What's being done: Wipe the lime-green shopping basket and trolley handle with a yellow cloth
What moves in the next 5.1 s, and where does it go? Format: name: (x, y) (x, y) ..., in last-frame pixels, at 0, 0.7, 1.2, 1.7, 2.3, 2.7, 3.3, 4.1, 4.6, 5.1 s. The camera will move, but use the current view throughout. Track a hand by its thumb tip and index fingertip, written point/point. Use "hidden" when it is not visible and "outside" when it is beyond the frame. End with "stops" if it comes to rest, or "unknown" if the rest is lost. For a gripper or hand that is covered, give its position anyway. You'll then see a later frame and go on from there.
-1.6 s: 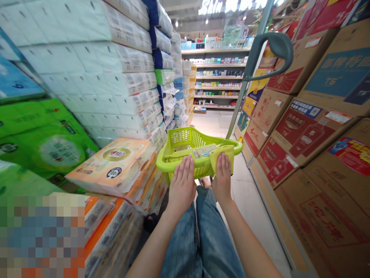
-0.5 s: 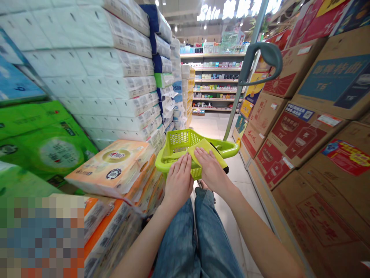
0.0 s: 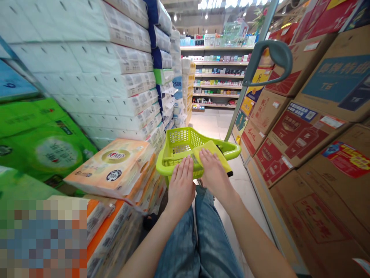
yellow cloth: (213, 157) (209, 159) (214, 158) (224, 159) (218, 159) (231, 158) (232, 157) (210, 158) (217, 158) (224, 160)
right hand: (207, 168)/(199, 152) (201, 174)/(191, 157) (206, 172)/(198, 154) (215, 170)/(209, 152) (211, 169)/(204, 152) (226, 169)/(219, 151) (226, 166)/(219, 151) (203, 173)/(194, 156) (211, 170)/(204, 152) (217, 168)/(211, 151)

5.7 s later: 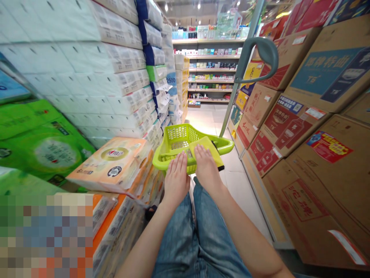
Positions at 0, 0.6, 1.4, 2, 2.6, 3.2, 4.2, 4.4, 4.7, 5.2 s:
yellow cloth: (206, 153) (203, 154) (211, 151) (213, 151) (210, 150) (214, 149) (200, 153) (209, 150) (216, 152) (223, 150)
right hand: (202, 162)/(195, 147) (197, 163)/(190, 149) (211, 162)/(199, 147) (211, 162)/(199, 146) (210, 162)/(196, 147) (213, 161)/(201, 145) (195, 165)/(186, 149) (208, 163)/(196, 147) (208, 160)/(203, 145) (221, 158)/(212, 142)

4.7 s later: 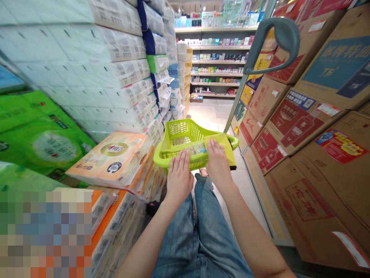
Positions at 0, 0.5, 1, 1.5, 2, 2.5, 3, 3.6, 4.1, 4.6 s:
yellow cloth: (220, 150) (228, 148) (216, 146) (205, 150) (208, 150) (226, 147) (218, 147) (213, 148) (203, 153) (222, 150)
right hand: (212, 158)/(206, 142) (225, 156)/(216, 139) (215, 160)/(202, 143) (201, 164)/(188, 148) (202, 161)/(194, 145) (221, 158)/(212, 140) (216, 160)/(204, 143) (210, 163)/(198, 146) (198, 166)/(188, 149) (216, 159)/(208, 142)

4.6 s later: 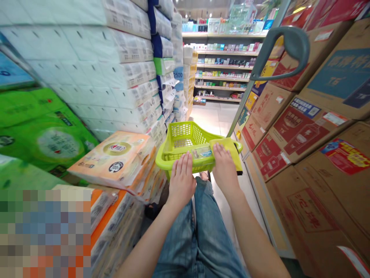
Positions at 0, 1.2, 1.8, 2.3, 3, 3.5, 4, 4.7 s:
yellow cloth: (225, 155) (234, 154) (221, 152) (210, 154) (232, 153) (227, 167) (217, 160) (231, 163)
lime-green shopping basket trolley: (193, 147) (193, 147) (194, 147) (193, 147) (194, 149) (193, 156) stops
left hand: (191, 175)/(192, 155) (192, 176)/(191, 155) (192, 176)/(191, 155) (191, 176)/(192, 155) (184, 177)/(189, 157) (165, 174)/(176, 158) (166, 162)/(172, 144) (197, 176)/(204, 158)
right hand: (219, 164)/(211, 145) (230, 165)/(221, 146) (220, 166)/(207, 147) (207, 170)/(194, 152) (230, 161)/(222, 151) (219, 176)/(213, 161) (209, 170)/(205, 152) (229, 176)/(234, 159)

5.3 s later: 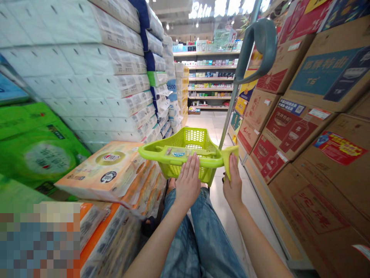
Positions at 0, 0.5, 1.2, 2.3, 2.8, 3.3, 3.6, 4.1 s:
yellow cloth: (230, 159) (216, 164) (217, 165) (225, 162) (226, 161) (214, 165) (230, 160) (215, 166)
right hand: (228, 175)/(232, 157) (211, 179)/(207, 163) (212, 180)/(209, 164) (218, 175)/(224, 157) (224, 178)/(224, 157) (204, 180)/(201, 160) (228, 178)/(229, 155) (207, 181)/(206, 162)

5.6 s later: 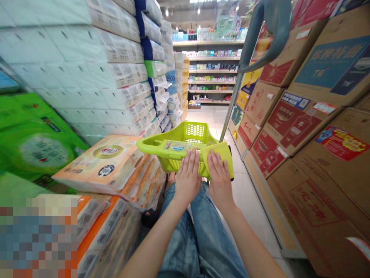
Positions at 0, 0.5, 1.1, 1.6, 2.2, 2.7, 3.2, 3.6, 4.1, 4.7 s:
yellow cloth: (218, 160) (212, 161) (216, 161) (228, 156) (218, 161) (212, 163) (231, 156) (213, 162) (223, 160) (229, 156)
right hand: (214, 174)/(208, 153) (203, 173)/(201, 152) (210, 174)/(206, 153) (225, 174)/(225, 151) (213, 175)/(209, 154) (201, 175)/(202, 154) (226, 174)/(228, 150) (203, 175)/(200, 154) (214, 173)/(213, 150) (224, 172)/(225, 150)

